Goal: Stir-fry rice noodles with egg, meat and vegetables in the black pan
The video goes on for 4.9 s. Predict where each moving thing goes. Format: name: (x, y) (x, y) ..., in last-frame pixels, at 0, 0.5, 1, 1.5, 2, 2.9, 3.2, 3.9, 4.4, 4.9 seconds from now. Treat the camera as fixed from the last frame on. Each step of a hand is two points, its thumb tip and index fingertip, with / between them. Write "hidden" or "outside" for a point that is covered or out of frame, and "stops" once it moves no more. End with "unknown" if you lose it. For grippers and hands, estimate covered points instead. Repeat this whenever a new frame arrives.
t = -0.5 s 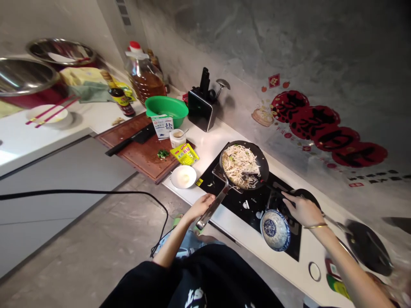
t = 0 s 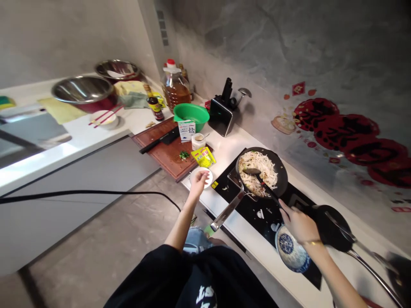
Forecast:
black spatula: (265, 186) (263, 190) (262, 194) (266, 207) (265, 208) (266, 212) (265, 212) (266, 208) (276, 214) (273, 185)
white and blue salt bag: (187, 131) (186, 130) (214, 122) (258, 149) (259, 155) (256, 162) (247, 170) (263, 156) (262, 157) (232, 147)
left hand: (206, 172)/(207, 171) (182, 135)/(178, 134) (200, 127)/(200, 125) (254, 145)/(248, 142) (258, 151)/(252, 150) (247, 161)/(244, 159) (243, 167)/(240, 165) (260, 152)/(257, 151) (255, 156)/(252, 156) (221, 154)/(220, 153)

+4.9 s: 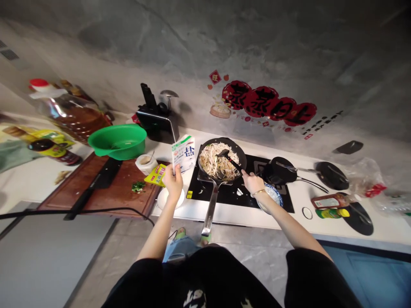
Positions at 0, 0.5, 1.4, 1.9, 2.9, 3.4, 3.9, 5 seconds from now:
black spatula: (236, 166) (223, 166) (231, 159) (229, 157) (227, 157) (222, 167) (229, 172) (118, 152)
white and blue salt bag: (184, 154) (184, 159) (187, 161) (185, 162) (190, 160) (181, 158) (110, 166) (123, 159)
dark soy sauce bottle with yellow label: (50, 149) (50, 149) (50, 149) (50, 149) (50, 149) (50, 149) (50, 149) (30, 155)
left hand: (177, 166)/(176, 166) (175, 171)/(173, 171) (178, 172)/(177, 172) (176, 174)/(175, 174) (180, 169)/(180, 170) (172, 170)/(171, 170) (109, 180)/(111, 178) (54, 159)/(35, 156)
right hand: (246, 178)/(243, 171) (245, 174)/(239, 169) (243, 167)/(240, 162) (245, 166)/(242, 160) (244, 165)/(240, 160) (245, 175)/(241, 168) (246, 190)/(245, 181) outside/(8, 136)

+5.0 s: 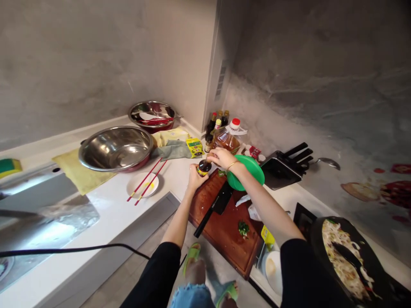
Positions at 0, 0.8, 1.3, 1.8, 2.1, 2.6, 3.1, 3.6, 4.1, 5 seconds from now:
black spatula: (360, 268) (384, 300) outside outside outside outside outside outside outside outside
dark soy sauce bottle with yellow label: (204, 169) (313, 264) (350, 270) (347, 260) (342, 257) (338, 255) (338, 255) (339, 257) (341, 260) (359, 273)
left hand: (208, 173)/(200, 166) (320, 283)/(306, 257) (351, 283)/(347, 261) (346, 270)/(349, 254) (340, 264)/(342, 250) (336, 263)/(339, 250) (335, 263)/(338, 250) (336, 264)/(339, 251) (337, 267)/(340, 254) (363, 291)/(352, 265)
right hand: (208, 158)/(210, 157) outside outside outside outside outside outside outside outside outside

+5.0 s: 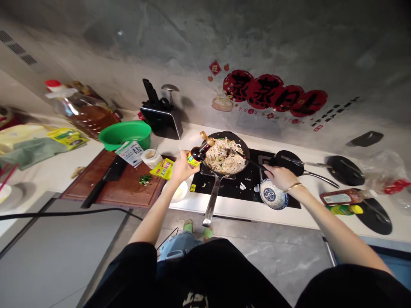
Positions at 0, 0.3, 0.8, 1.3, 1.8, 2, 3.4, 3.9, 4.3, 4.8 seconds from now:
black spatula: (252, 162) (246, 167) (247, 167) (246, 152) (237, 150) (236, 151) (229, 158) (233, 154) (252, 156) (232, 151)
dark soy sauce bottle with yellow label: (196, 156) (182, 162) (175, 163) (172, 166) (171, 165) (171, 165) (161, 166) (162, 167) stops
left hand: (198, 165)/(189, 154) (189, 169)/(175, 159) (182, 169)/(168, 160) (179, 174)/(165, 165) (178, 172)/(163, 163) (179, 171)/(164, 163) (171, 172)/(154, 165) (172, 173)/(154, 166) (177, 174)/(160, 167) (174, 176)/(157, 169)
right hand: (266, 172)/(262, 168) (260, 175)/(257, 169) (259, 172)/(256, 168) (261, 157)/(258, 153) (248, 160)/(247, 155) (247, 160)/(246, 156) (246, 163)/(242, 158) (250, 159)/(246, 154) (271, 155)/(267, 154) (246, 160)/(245, 155)

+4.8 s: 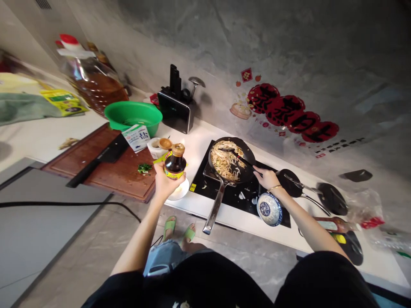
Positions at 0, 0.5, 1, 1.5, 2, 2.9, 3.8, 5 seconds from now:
black spatula: (243, 160) (258, 173) (243, 158) (262, 183) (247, 163) (253, 181) (249, 172) (242, 160)
right hand: (257, 173)/(254, 167) (277, 183)/(271, 177) (258, 171)/(253, 164) (283, 188)/(276, 183) (256, 176)/(255, 171) (274, 186)/(267, 182) (268, 181)/(264, 175) (255, 174)/(253, 169)

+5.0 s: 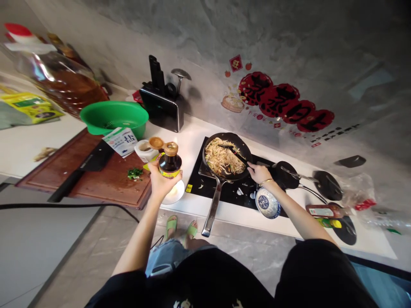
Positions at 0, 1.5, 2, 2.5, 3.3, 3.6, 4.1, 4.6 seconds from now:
black spatula: (239, 157) (232, 173) (232, 173) (232, 173) (243, 171) (253, 176) (250, 182) (253, 173)
dark soy sauce bottle with yellow label: (169, 163) (40, 113) stops
yellow seasoning packet: (151, 163) (151, 163) (153, 163) (173, 164) (216, 136) (225, 147) (218, 154) (237, 122)
left hand: (182, 172)/(163, 162) (46, 120)/(28, 110) (73, 155)/(71, 151) (150, 183)/(151, 163) (212, 145)/(205, 138) (223, 151)/(215, 147) (216, 156)/(208, 155) (233, 136)/(227, 133)
right hand: (252, 170)/(250, 165) (18, 125)/(38, 117) (137, 173)/(152, 167) (168, 171)/(172, 172) (254, 193)/(250, 191) (262, 203)/(255, 200) (260, 209)/(255, 205) (262, 191)/(262, 185)

